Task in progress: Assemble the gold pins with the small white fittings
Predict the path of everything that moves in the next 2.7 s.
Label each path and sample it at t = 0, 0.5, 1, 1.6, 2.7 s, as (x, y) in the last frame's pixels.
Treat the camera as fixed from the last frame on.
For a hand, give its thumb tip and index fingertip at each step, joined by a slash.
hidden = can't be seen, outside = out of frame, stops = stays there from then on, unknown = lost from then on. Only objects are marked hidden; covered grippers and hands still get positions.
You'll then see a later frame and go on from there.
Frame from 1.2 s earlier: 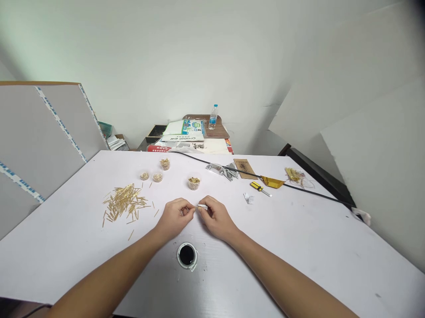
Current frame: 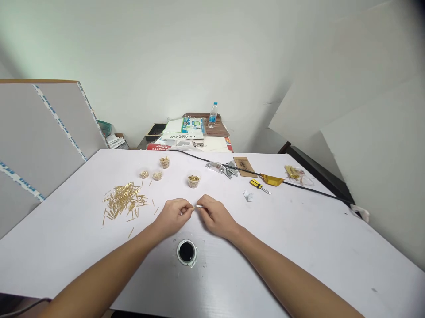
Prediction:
small white fitting: (199, 206) (197, 209) (198, 207) (204, 201) (211, 194)
left hand: (191, 209)/(190, 215) (191, 211)/(191, 216) (190, 210)/(191, 215) (190, 211)/(194, 213) (159, 235)/(157, 204)
right hand: (200, 208)/(197, 211) (200, 210)/(196, 214) (197, 209)/(194, 212) (200, 202)/(199, 203) (205, 196)/(206, 198)

